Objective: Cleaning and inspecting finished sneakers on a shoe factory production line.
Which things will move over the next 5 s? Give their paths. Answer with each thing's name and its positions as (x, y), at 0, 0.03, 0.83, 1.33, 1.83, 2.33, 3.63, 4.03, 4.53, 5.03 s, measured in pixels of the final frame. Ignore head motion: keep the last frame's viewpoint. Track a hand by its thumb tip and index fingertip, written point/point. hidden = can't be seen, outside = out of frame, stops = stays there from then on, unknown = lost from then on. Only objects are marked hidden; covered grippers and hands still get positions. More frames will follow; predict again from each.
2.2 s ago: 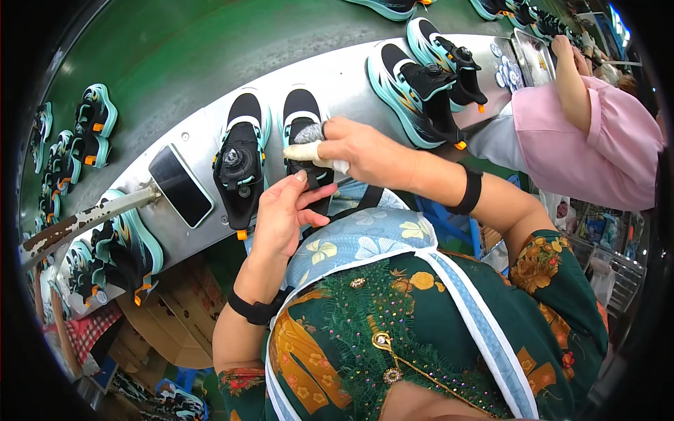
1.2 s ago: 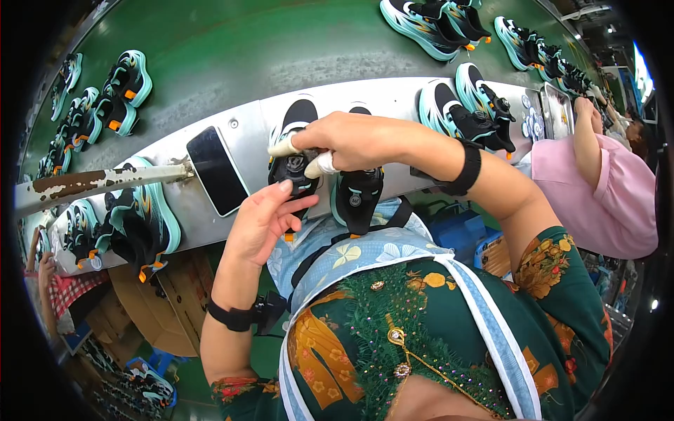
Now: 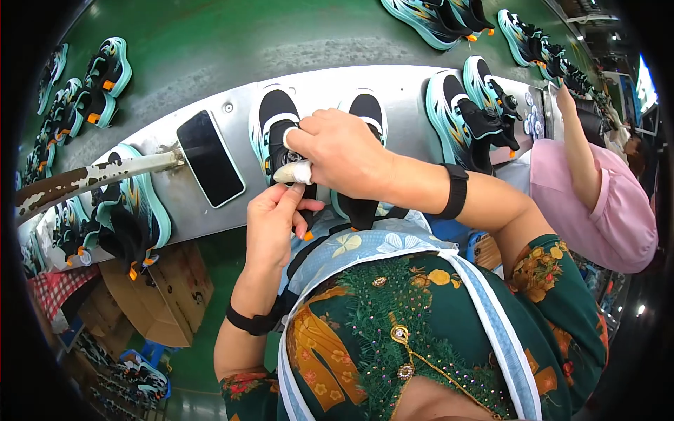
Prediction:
black and mint sneaker with dial: (280, 147) (280, 147) (287, 151) (294, 154) (279, 151) (292, 150) (298, 169) (319, 130) (174, 21) (153, 46)
black and mint sneaker with dial: (363, 153) (363, 153) (363, 153) (363, 153) (363, 153) (363, 153) (363, 153) (370, 139) (232, 5) (202, 22)
black and mint sneaker with dial: (421, 21) (421, 21) (421, 21) (421, 21) (421, 21) (421, 21) (421, 21) (421, 21) (385, 5) (365, 4)
black and mint sneaker with dial: (469, 14) (469, 14) (469, 14) (469, 14) (469, 14) (469, 14) (469, 14) (469, 14) outside outside
left hand: (300, 183)/(311, 193) (300, 183)/(310, 193) (303, 176)/(314, 184) (300, 171)/(306, 180) (294, 182)/(248, 159) (302, 166)/(272, 128) (309, 238)/(318, 202) (328, 190)/(342, 172) (215, 43)/(223, 27) (319, 98)/(314, 91)
right hand: (294, 172)/(298, 147) (295, 171)/(299, 145) (296, 159)/(297, 135) (313, 126)/(298, 111) (276, 110)/(284, 93) (262, 93)/(274, 91) (384, 146)/(376, 119) (393, 124)/(384, 91) (417, 43)/(400, 18) (414, 30)/(401, 20)

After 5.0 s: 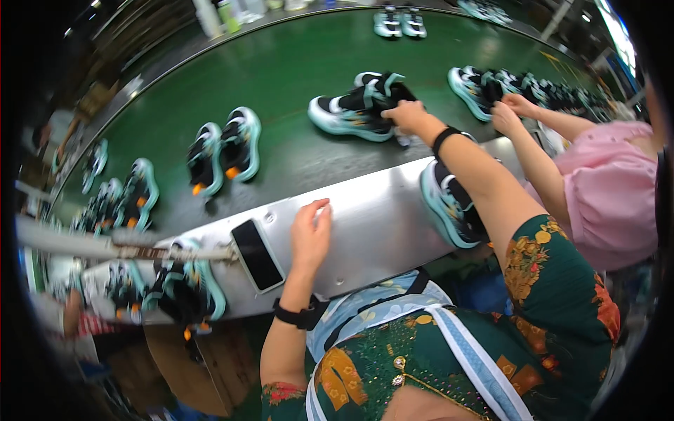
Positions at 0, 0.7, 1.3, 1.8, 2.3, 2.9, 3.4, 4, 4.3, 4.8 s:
black and mint sneaker with dial: (353, 116) (303, 224) (303, 224) (303, 224) (307, 233) (335, 256) (330, 254) (347, 262) (344, 262) (353, 262)
black and mint sneaker with dial: (385, 93) (361, 252) (363, 255) (360, 260) (382, 277) (382, 277) (382, 277) (388, 264) stops
left hand: (324, 210)/(322, 204) (336, 275)/(334, 263) (334, 265)/(341, 266) (363, 271)/(366, 275) (293, 247)/(283, 237) (314, 261)/(311, 268) (348, 276)/(347, 269) (347, 264)/(343, 247) (347, 263)/(346, 242) (357, 268)/(360, 246)
right hand: (399, 127)/(387, 120) (391, 240)/(363, 221) (382, 258)/(356, 251) (370, 265)/(350, 255) (325, 220)/(288, 203) (359, 255)/(331, 252) (347, 253)/(328, 243) (391, 268)/(386, 247) (390, 268)/(385, 248) (392, 273)/(395, 254)

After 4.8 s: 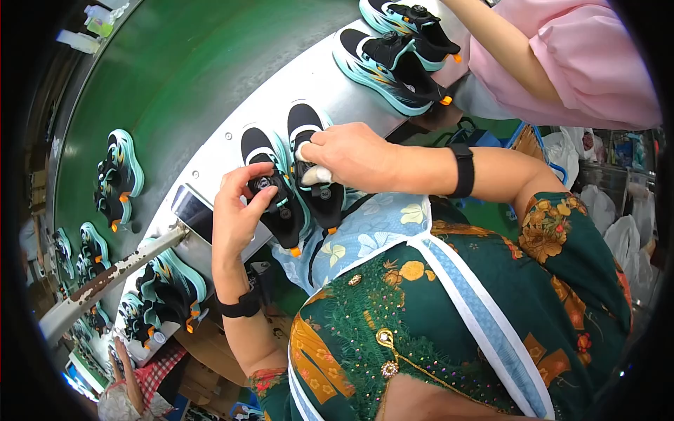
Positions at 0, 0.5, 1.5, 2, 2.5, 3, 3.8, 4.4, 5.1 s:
black and mint sneaker with dial: (272, 186) (269, 181) (269, 181) (279, 194) (273, 192) (276, 191) (270, 201) (260, 200) (249, 208)
black and mint sneaker with dial: (315, 168) (321, 163) (306, 154) (286, 150) stops
left hand: (274, 192)/(268, 167) (285, 196)/(284, 185) (323, 184)/(335, 179) (288, 199)/(276, 174) (290, 208)/(275, 177) (289, 206)/(273, 175) (288, 222)/(288, 203) (309, 215)/(257, 188) (305, 217)/(249, 196)
right hand: (313, 182)/(308, 158) (320, 152)/(309, 133) (320, 171)/(309, 147) (254, 169)/(239, 147) (251, 167)/(237, 145) (251, 164)/(238, 145) (246, 168)/(234, 167) (276, 221)/(267, 207) (288, 205)/(278, 185)

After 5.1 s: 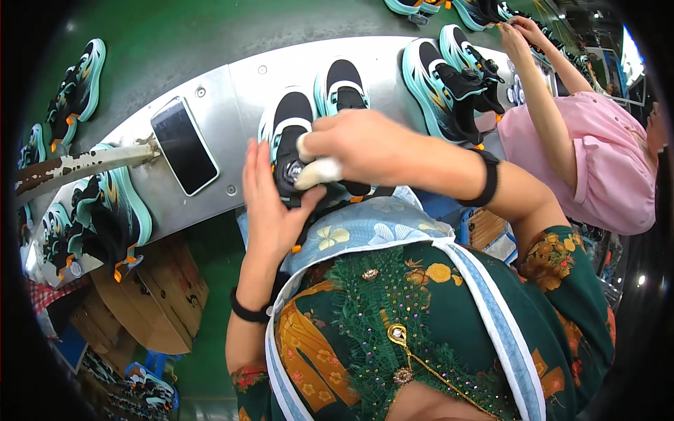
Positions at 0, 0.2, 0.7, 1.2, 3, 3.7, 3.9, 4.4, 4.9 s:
black and mint sneaker with dial: (292, 158) (291, 159) (302, 97) (108, 36) stops
black and mint sneaker with dial: (345, 107) (345, 107) (367, 99) outside stops
black and mint sneaker with dial: (442, 93) (442, 93) (442, 93) (417, 97) (327, 133) (334, 138) (330, 133) (326, 130) (323, 129)
black and mint sneaker with dial: (472, 67) (472, 67) (472, 67) (465, 74) (456, 86) stops
left hand: (312, 194)/(265, 144) (305, 241)/(291, 199) (325, 160)/(310, 144) (292, 70)/(271, 46) (334, 163)/(342, 176) (346, 166)/(355, 179) (347, 164)/(355, 179) (344, 162)/(354, 174) (340, 159)/(350, 171)
right hand: (319, 175)/(318, 147) (400, 179)/(379, 150) (477, 143)/(479, 114) (437, 125)/(433, 114) (349, 151)/(329, 133) (351, 152)/(358, 131) (350, 144)/(348, 127) (351, 149)/(344, 125) (346, 143)/(337, 115)

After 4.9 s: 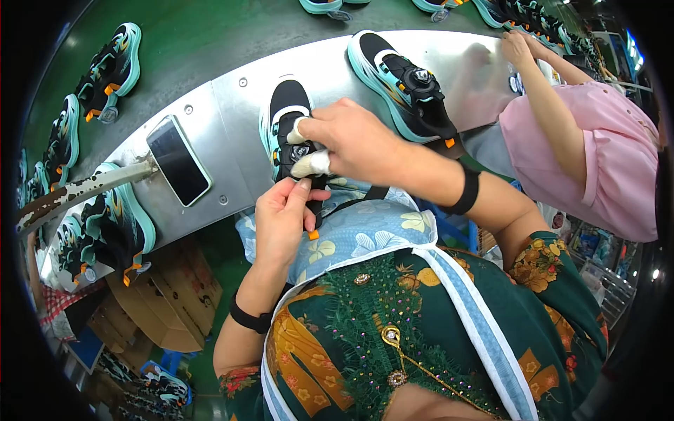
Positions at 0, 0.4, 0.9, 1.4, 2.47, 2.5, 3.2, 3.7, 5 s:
black and mint sneaker with dial: (293, 145) (292, 150) (284, 135) (128, 37) (115, 64) stops
black and mint sneaker with dial: (403, 86) (403, 86) (347, 112) (160, 4) (272, 117) (273, 118) (279, 114) (130, 4) (148, 28)
black and mint sneaker with dial: outside outside outside outside outside outside outside outside (355, 128)
left hand: (304, 177)/(317, 188) (301, 180)/(313, 187) (330, 195)/(344, 156) (172, 13)/(169, 2) (323, 198)/(307, 173) (324, 199)/(308, 171) (334, 188)/(318, 159) (167, 24)/(159, 14) (330, 142)/(320, 157)
right hand: (304, 162)/(293, 135) (320, 157)/(305, 126) (360, 152)/(364, 109) (387, 9)/outside (304, 112)/(282, 97) (304, 114)/(282, 98) (290, 143)/(286, 108) (336, 2)/outside (367, 130)/(339, 114)

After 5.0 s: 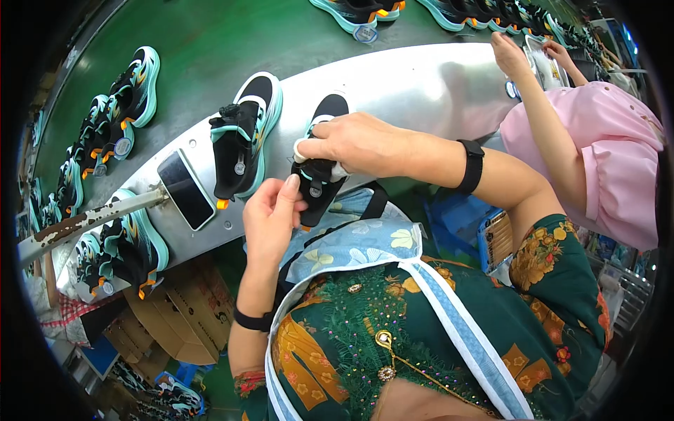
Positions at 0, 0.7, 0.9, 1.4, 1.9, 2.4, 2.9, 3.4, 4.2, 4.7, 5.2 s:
black and mint sneaker with dial: (243, 137) (243, 137) (243, 137) (243, 137) (243, 137) (243, 137) (243, 137) (280, 181) (284, 166) stops
black and mint sneaker with dial: (321, 163) (312, 155) (307, 151) (309, 153) (312, 149) (312, 147) (397, 88) stops
left hand: (301, 178)/(296, 192) (323, 188)/(333, 194) (322, 186)/(331, 193) (304, 180)/(320, 188) (317, 183)/(333, 190) (321, 184)/(336, 187) (254, 184)/(258, 169) (257, 182)/(257, 170) (297, 191)/(308, 203) (303, 189)/(316, 197) (304, 188)/(317, 196)
right hand: (338, 162)/(307, 151) (326, 169)/(314, 149) (317, 177)/(314, 157) (324, 166)/(314, 150) (318, 172)/(314, 150) (314, 173)/(319, 148) (312, 190)/(299, 146) (291, 178)/(260, 151) (296, 186)/(283, 164) (294, 176)/(285, 159) (299, 173)/(296, 158)

